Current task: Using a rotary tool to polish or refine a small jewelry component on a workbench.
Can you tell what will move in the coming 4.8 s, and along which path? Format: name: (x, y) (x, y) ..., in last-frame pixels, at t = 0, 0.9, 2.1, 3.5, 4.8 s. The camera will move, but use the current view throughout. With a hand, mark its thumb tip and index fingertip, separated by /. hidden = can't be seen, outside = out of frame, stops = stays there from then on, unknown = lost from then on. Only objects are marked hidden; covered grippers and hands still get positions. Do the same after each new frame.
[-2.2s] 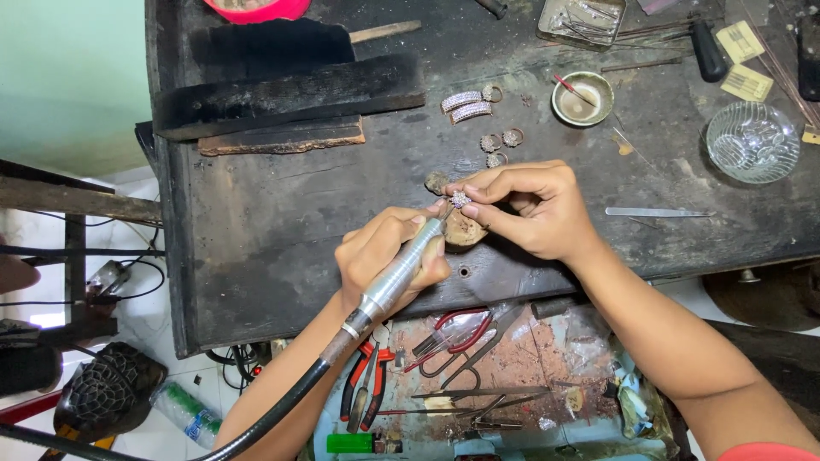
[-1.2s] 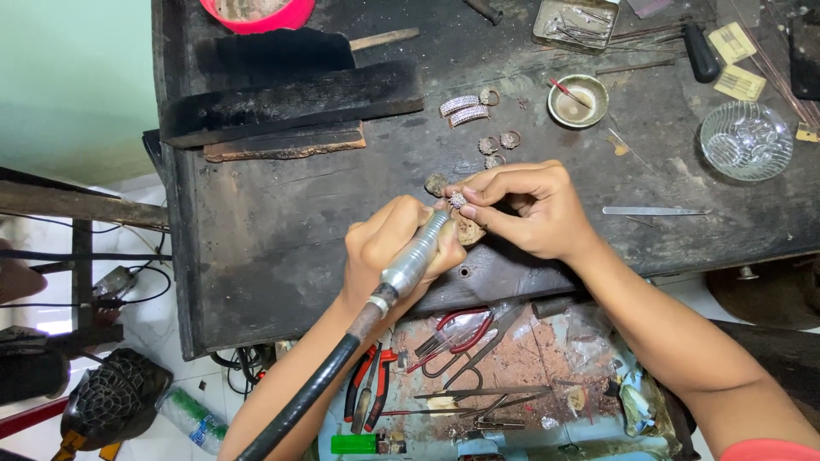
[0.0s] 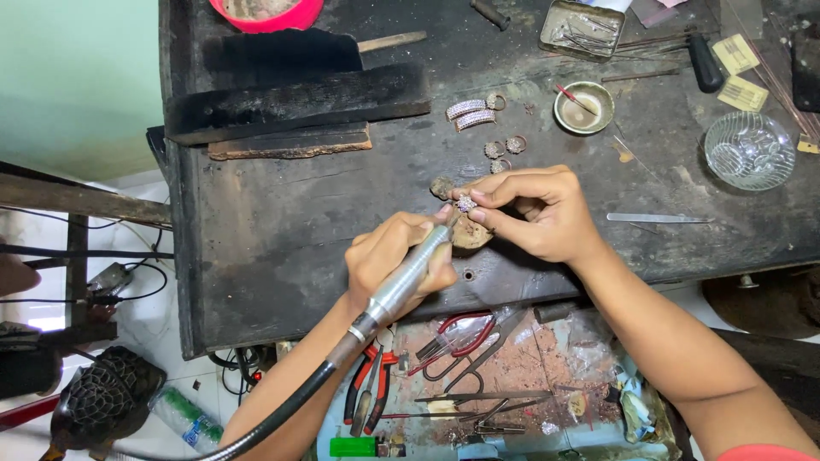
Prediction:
silver rotary tool handpiece with black flex shaft: (407, 277) (411, 274) (421, 266) (419, 279) (428, 251)
left hand: (451, 236)/(431, 244) (454, 242)/(428, 243) (455, 235)/(431, 249) (460, 257)/(435, 244) (467, 216)/(437, 238)
right hand: (468, 212)/(477, 213) (469, 213)/(476, 207) (471, 211)/(483, 215) (469, 209)/(467, 196) (471, 209)/(473, 205)

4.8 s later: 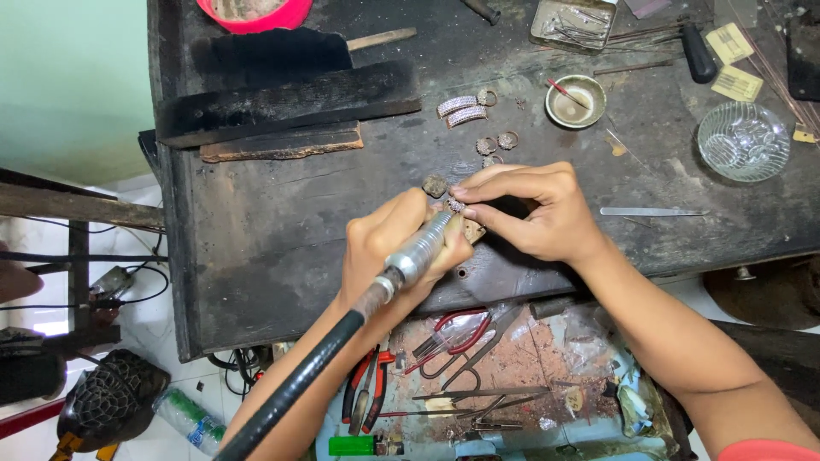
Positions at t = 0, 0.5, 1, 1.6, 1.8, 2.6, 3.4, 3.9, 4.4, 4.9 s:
silver rotary tool handpiece with black flex shaft: (418, 251) (425, 262) (413, 284) (388, 269) (388, 269) (378, 259) (422, 278) (392, 270) (396, 267) (400, 269)
left hand: (455, 216)/(426, 238) (452, 220)/(431, 243) (451, 245)/(431, 246) (434, 237)/(411, 241) (435, 238)/(411, 238) (420, 219)/(405, 233) (452, 234)/(434, 237) (437, 238)/(416, 236) stops
right hand: (461, 208)/(462, 203) (459, 208)/(460, 204) (458, 206)/(460, 200) (458, 208)/(461, 176) (456, 208)/(456, 186) (452, 211)/(454, 192) (456, 212)/(461, 198) (455, 208)/(449, 187) (453, 214)/(454, 194) (452, 214)/(458, 208)

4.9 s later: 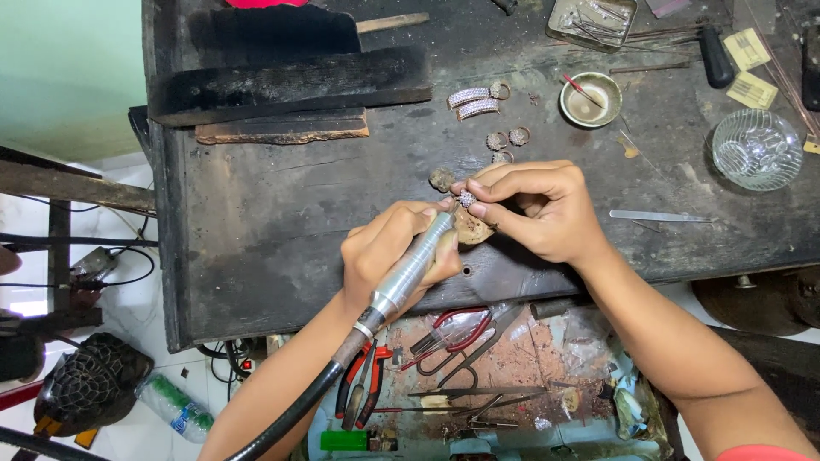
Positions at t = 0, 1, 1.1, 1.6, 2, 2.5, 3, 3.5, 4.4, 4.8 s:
silver rotary tool handpiece with black flex shaft: (411, 265) (423, 258) (387, 255) (357, 217) (392, 205) (393, 207) (390, 254) (398, 251) (417, 257) (431, 257)
left hand: (455, 230)/(432, 227) (462, 223)/(441, 222) (436, 224)/(419, 228) (393, 200)/(368, 225) (432, 185)/(405, 204) (424, 184)/(402, 196) (439, 220)/(413, 230) (450, 223)/(417, 224) (457, 219)/(435, 231) (459, 215)/(442, 232)
right hand: (465, 210)/(473, 204) (468, 209)/(474, 199) (466, 211)/(468, 195) (474, 206)/(470, 186) (472, 208)/(471, 187) (476, 207)/(477, 183) (474, 209)/(477, 187) (469, 210)/(474, 191) (469, 206)/(480, 203) (469, 207)/(480, 203)

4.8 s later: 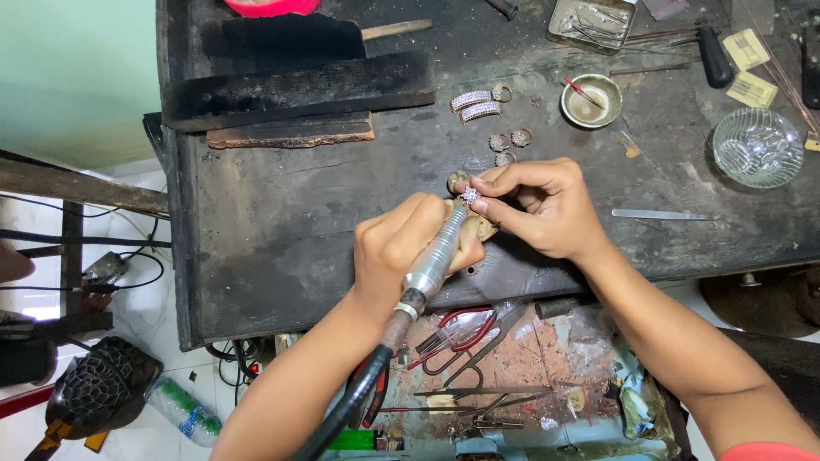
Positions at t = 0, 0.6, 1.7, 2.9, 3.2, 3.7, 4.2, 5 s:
silver rotary tool handpiece with black flex shaft: (434, 254) (413, 259) (441, 258) (436, 270) (438, 271) (439, 273) (440, 275) (439, 280)
left hand: (462, 213)/(445, 229) (454, 226)/(436, 227) (465, 219)/(448, 235) (461, 229)/(452, 227) (462, 229)/(452, 229) (462, 235)/(452, 231) (463, 232)/(452, 230) (474, 236)/(453, 232)
right hand: (471, 206)/(482, 201) (475, 199)/(477, 194) (473, 202)/(475, 197) (476, 198)/(479, 187) (475, 201)/(478, 190) (476, 200)/(478, 189) (476, 199)/(478, 189) (474, 194)/(471, 177)

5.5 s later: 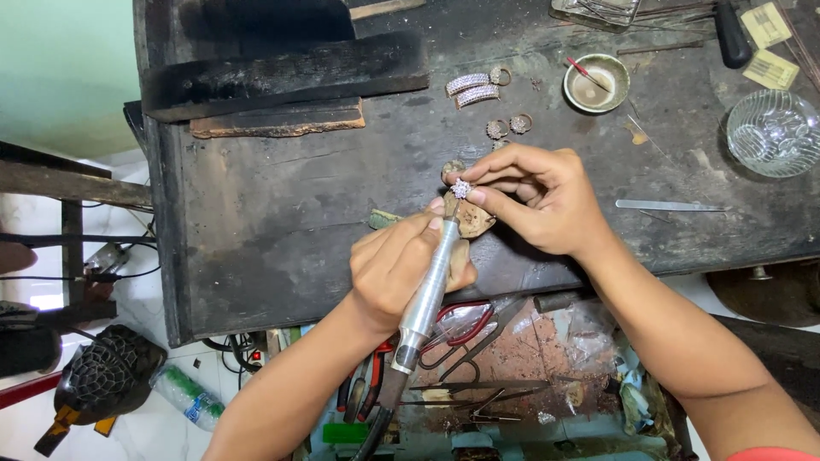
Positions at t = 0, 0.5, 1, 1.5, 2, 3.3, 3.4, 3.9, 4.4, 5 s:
silver rotary tool handpiece with black flex shaft: (428, 282) (430, 282) (431, 280) (429, 267) (417, 280) (419, 274) (421, 272) (429, 265) (386, 268) (381, 260)
left hand: (456, 234)/(442, 229) (458, 236)/(442, 230) (459, 229)/(444, 228) (457, 217)/(443, 225) (455, 233)/(440, 230) (451, 226)/(435, 225) (451, 222)/(438, 228) (458, 217)/(439, 231) (433, 233)/(408, 232) (433, 223)/(410, 224)
right hand: (468, 195)/(464, 173) (466, 196)/(464, 175) (464, 198)/(463, 179) (465, 198)/(467, 186) (465, 195)/(466, 180) (462, 197)/(464, 190) (460, 197)/(462, 191) (460, 195)/(462, 189) (461, 202)/(469, 174) (456, 208)/(456, 180)

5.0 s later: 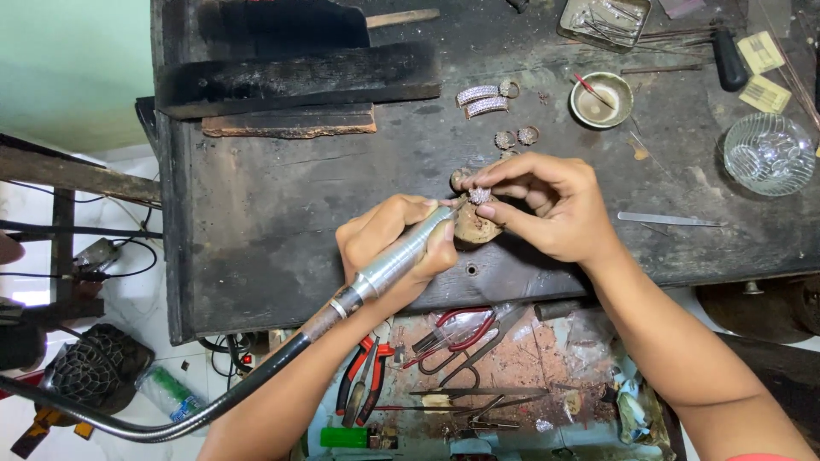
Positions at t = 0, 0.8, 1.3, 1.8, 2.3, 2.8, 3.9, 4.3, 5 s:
silver rotary tool handpiece with black flex shaft: (400, 255) (409, 254) (421, 265) (445, 283) (435, 271) (425, 266) (449, 279) (421, 266) (427, 267)
left hand: (452, 221)/(429, 221) (459, 224)/(435, 224) (467, 228)/(446, 222) (480, 241)/(461, 229) (477, 226)/(456, 220) (468, 235)/(446, 224) (487, 238)/(468, 225) (474, 242)/(448, 222) (469, 235)/(451, 221)
right hand: (472, 208)/(474, 181) (481, 209)/(493, 199) (476, 207)/(495, 210) (475, 205)/(494, 213) (480, 205)/(496, 207) (482, 206)/(497, 205) (477, 207)/(493, 209) (480, 204)/(493, 200) (481, 204)/(490, 198)

